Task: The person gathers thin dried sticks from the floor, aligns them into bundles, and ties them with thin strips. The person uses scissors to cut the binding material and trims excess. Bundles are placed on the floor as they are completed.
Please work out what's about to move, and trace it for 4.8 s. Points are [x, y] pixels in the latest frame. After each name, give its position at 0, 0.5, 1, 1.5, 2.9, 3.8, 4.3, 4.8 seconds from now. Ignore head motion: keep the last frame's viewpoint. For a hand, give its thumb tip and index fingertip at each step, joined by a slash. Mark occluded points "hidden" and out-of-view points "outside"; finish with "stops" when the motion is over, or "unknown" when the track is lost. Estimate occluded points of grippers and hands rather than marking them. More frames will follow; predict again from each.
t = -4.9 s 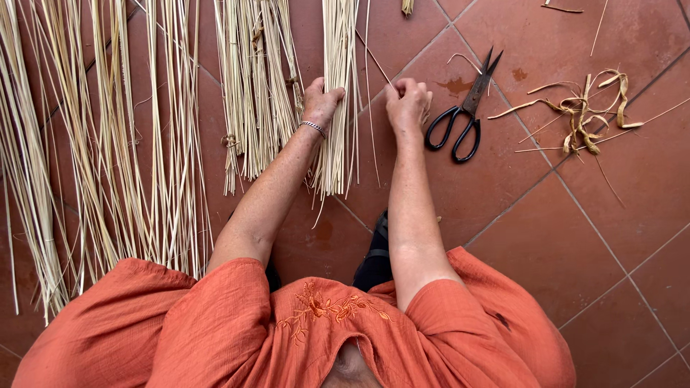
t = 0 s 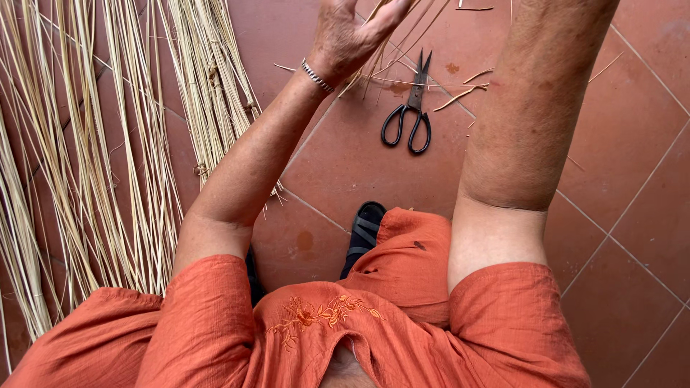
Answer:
bundle of pale dried sticks: [379, 27] [376, 19] outside hidden hidden [360, 80] [372, 93] [382, 120]
left hand: [400, 8]/outside [352, 24]/[342, 22] [257, 37]/[265, 56] [153, 63]/[171, 61] unknown

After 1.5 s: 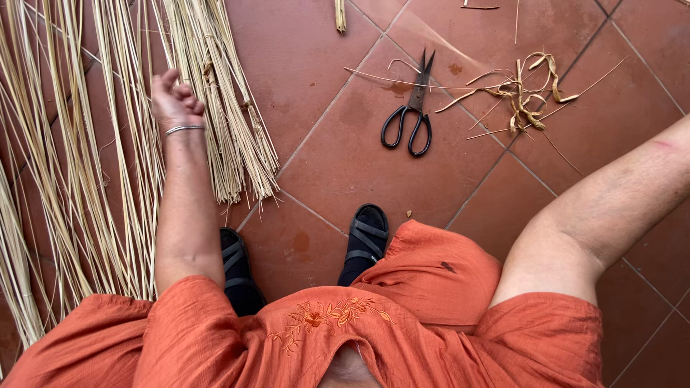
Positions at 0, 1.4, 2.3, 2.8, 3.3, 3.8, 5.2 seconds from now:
bundle of pale dried sticks: hidden hidden [390, 109] [403, 124] [412, 149] [394, 139] [397, 149]

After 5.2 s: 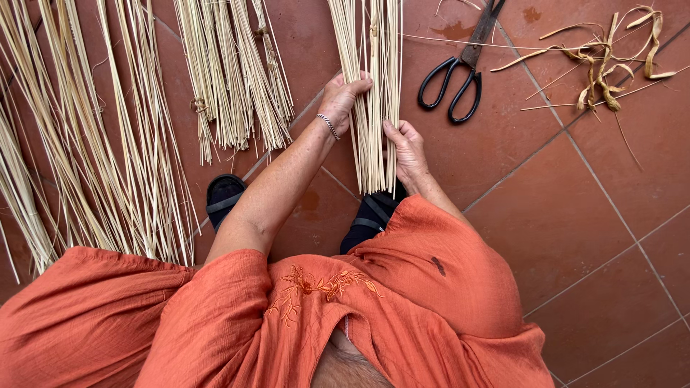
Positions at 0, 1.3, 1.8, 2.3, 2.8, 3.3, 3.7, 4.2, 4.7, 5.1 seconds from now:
bundle of pale dried sticks: [372, 86] [396, 104] [386, 107] [405, 97] [407, 102] stops
bunch of loose pale dried sticks: [349, 65] [331, 118] [352, 106] stops
thin tied bundle of dried sticks: [374, 75] [353, 97] [349, 75] [340, 63] [347, 71] [354, 77] [371, 84] [371, 84] [369, 65] [371, 67]
left hand: [368, 82]/[364, 78] [325, 74]/[300, 35] [353, 76]/[343, 75] [338, 56]/[338, 52] [351, 65]/[348, 52] [363, 80]/[356, 66] [366, 83]/[363, 66] [343, 78]/[338, 54] [366, 55]/[370, 50] [364, 54]/[370, 46]
right hand: [387, 124]/[387, 127] [390, 125]/[388, 121] [369, 136]/[371, 134] [375, 133]/[376, 134] [374, 133]/[377, 128] [368, 118]/[369, 106] [367, 121]/[369, 121] [374, 127]/[379, 128] [365, 129]/[371, 129] [366, 134]/[368, 134]

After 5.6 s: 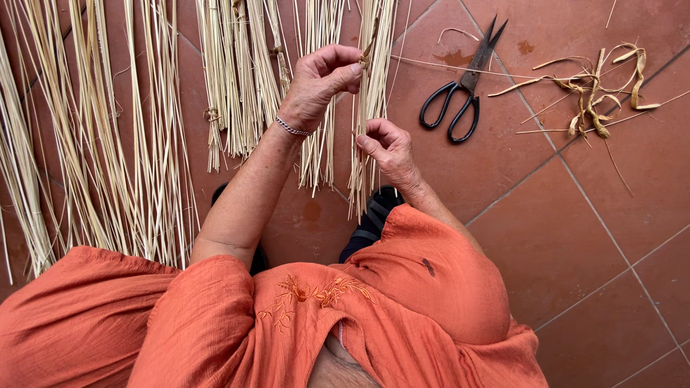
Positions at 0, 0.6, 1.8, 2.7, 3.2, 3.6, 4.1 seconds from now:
thin tied bundle of dried sticks: [365, 70] [379, 91] [364, 86] [372, 91] [369, 87] [366, 84] [374, 97]
left hand: [358, 66]/[362, 59] [374, 87]/[371, 85] [361, 96]/[363, 102] [367, 105]/[367, 106] [363, 102]/[365, 110] [362, 101]/[362, 107] [369, 113]/[370, 114]
right hand: [361, 138]/[361, 135] [391, 82]/[393, 77] [400, 75]/[399, 77] [391, 77]/[389, 81] [391, 83]/[389, 87] [379, 75]/[378, 72] [388, 93]/[389, 94]

